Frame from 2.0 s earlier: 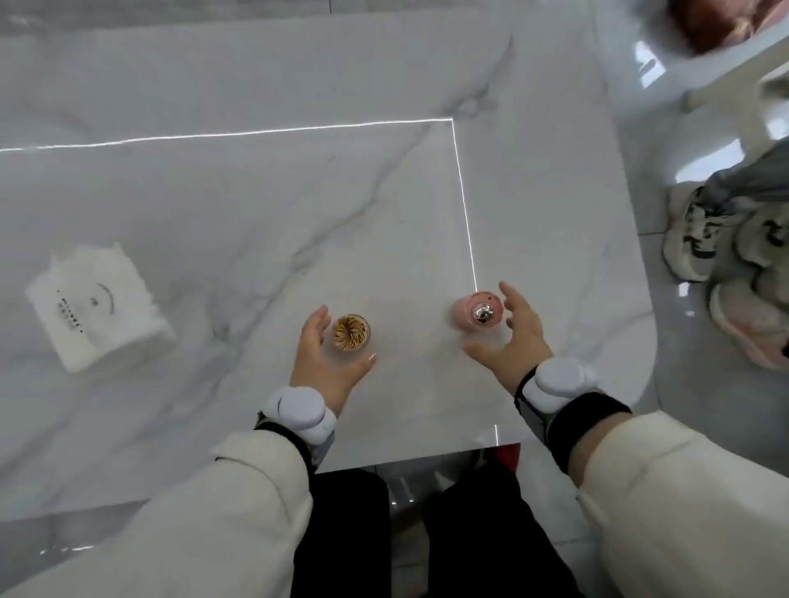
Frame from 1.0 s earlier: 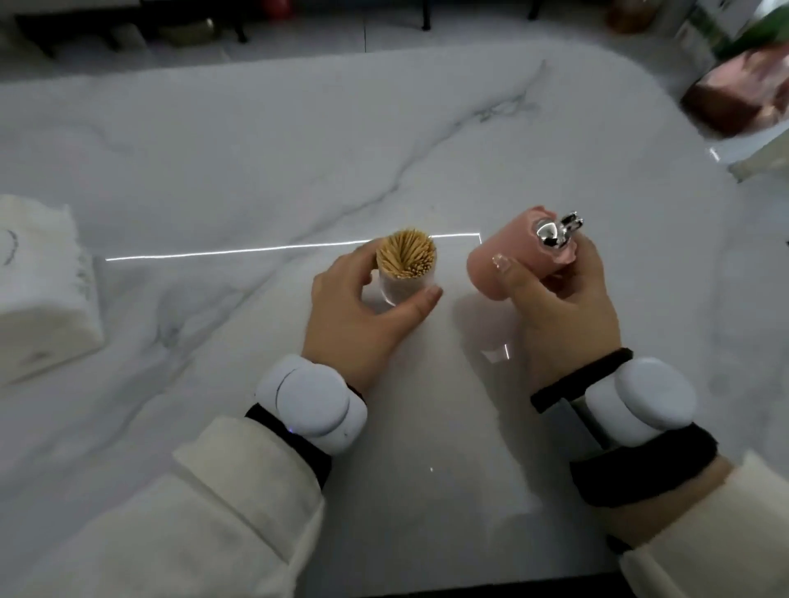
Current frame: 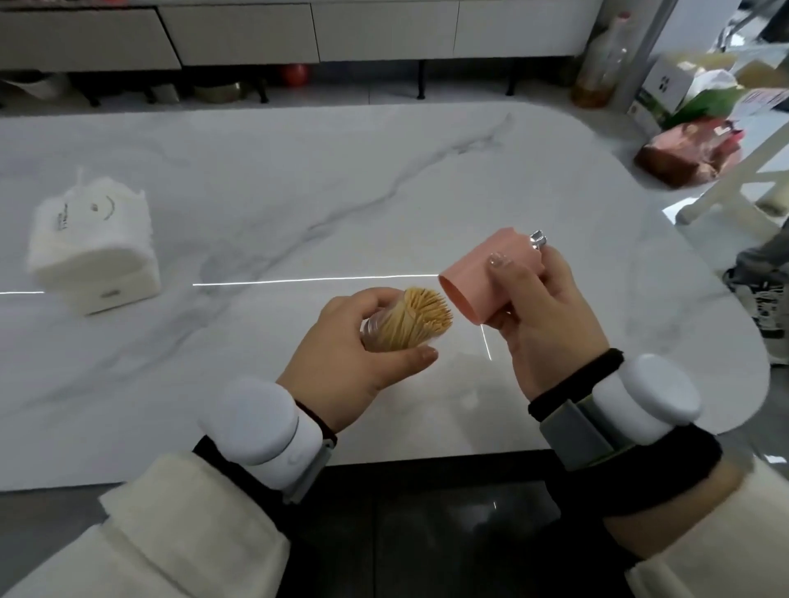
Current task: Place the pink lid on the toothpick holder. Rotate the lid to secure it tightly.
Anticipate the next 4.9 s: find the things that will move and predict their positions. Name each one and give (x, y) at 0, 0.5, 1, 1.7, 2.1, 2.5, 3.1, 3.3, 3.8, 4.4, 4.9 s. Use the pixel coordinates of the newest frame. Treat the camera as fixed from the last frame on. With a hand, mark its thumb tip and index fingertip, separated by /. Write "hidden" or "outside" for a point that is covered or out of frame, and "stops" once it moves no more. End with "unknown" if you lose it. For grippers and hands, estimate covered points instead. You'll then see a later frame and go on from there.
clear toothpick holder with toothpicks: (406, 322) (404, 317) (393, 320) (384, 322) (385, 310) (383, 318) (383, 325) stops
pink lid with silver ornament: (489, 275) (462, 278) (445, 292) (431, 306) (432, 304) (428, 307) (429, 316) stops
left hand: (442, 353)/(420, 301) (433, 344)/(417, 300) (432, 343)/(414, 293) (417, 345)/(413, 296) (399, 340)/(413, 288) (387, 284)/(407, 298) stops
right hand: (494, 262)/(491, 242) (461, 273)/(469, 245) (446, 296)/(460, 249) (433, 318)/(444, 274) (434, 314)/(446, 275) (432, 316)/(444, 279) (427, 305)/(446, 292) (429, 296)/(447, 300) (416, 351)/(420, 283) (423, 311)/(438, 295) (411, 339)/(427, 275)

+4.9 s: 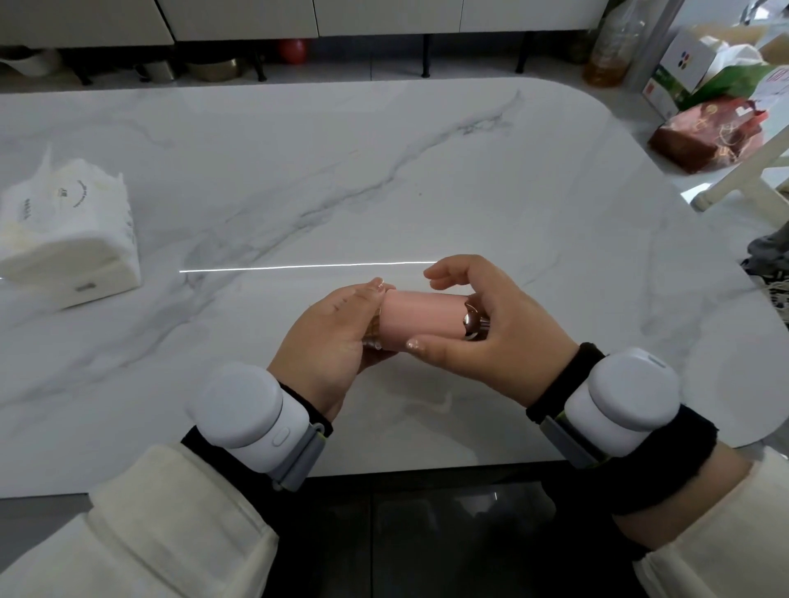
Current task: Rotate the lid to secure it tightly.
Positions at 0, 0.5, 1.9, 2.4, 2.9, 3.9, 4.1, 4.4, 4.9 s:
clear toothpick holder with toothpicks: (372, 329) (373, 332) (373, 334) (371, 329) (370, 331) (371, 330) (372, 331) (372, 332) (377, 311)
left hand: (374, 281)/(400, 289) (376, 283)/(401, 289) (378, 284)/(405, 291) (373, 280)/(398, 288) (374, 282)/(397, 291) (376, 280)/(402, 289) (378, 280)/(402, 290) (381, 279)/(407, 289) (389, 266)/(407, 282)
right hand: (406, 343)/(424, 271) (413, 336)/(428, 278) (413, 327)/(428, 305) (411, 356)/(416, 263) (410, 336)/(432, 279) (414, 342)/(428, 283) (415, 334)/(429, 287) (414, 321)/(434, 298) (406, 344)/(430, 279)

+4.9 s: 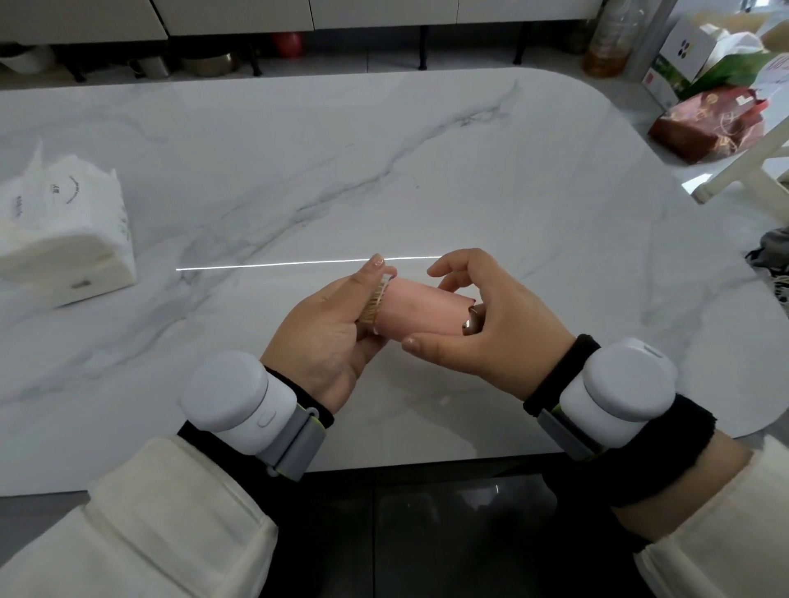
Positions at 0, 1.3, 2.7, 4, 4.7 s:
right hand: (404, 338)/(428, 272) (422, 294)/(430, 287) (424, 289)/(433, 289) stops

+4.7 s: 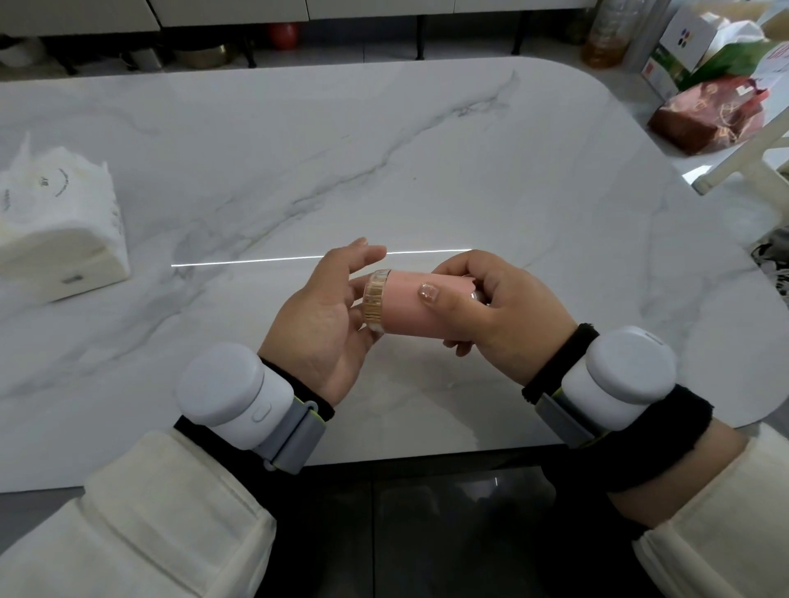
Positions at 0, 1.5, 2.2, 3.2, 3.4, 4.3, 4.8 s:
left hand: (370, 246)/(399, 255) (381, 244)/(398, 262) (381, 275)/(395, 262) (380, 247)/(405, 284) (381, 248)/(405, 283) (382, 277)/(408, 265) (388, 244)/(418, 293)

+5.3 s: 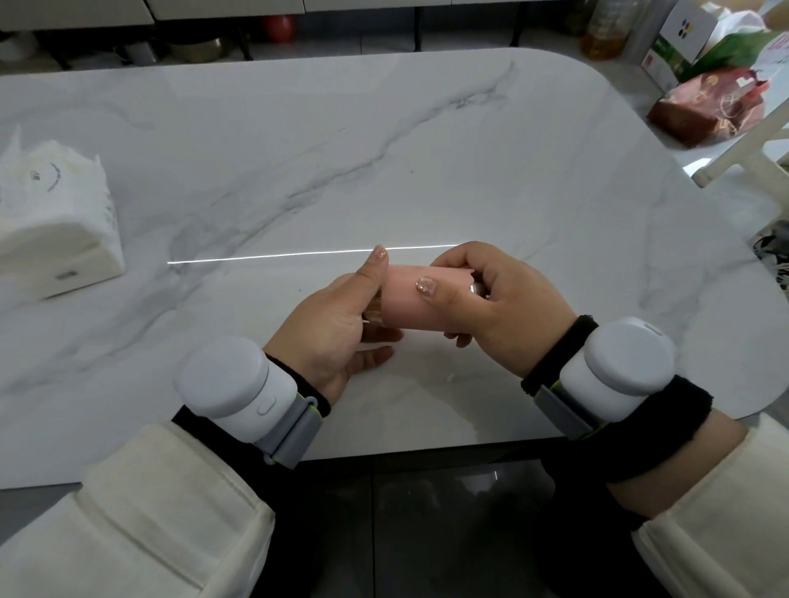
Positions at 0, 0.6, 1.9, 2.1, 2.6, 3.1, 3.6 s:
pink lid with silver ornament: (428, 297) (430, 295) (432, 292) (431, 293) (432, 286) (425, 281) (413, 287)
left hand: (382, 242)/(407, 282) (388, 269)/(410, 257) (380, 253)/(415, 273) (378, 256)/(418, 276) (384, 266)/(409, 265) (398, 288)/(414, 273) (398, 302)/(415, 306)
right hand: (419, 278)/(428, 276) (421, 272)/(430, 274) (422, 270)/(433, 269) (421, 272)/(432, 271) (418, 281)/(438, 255) (412, 292)/(401, 241) (402, 295)/(387, 245)

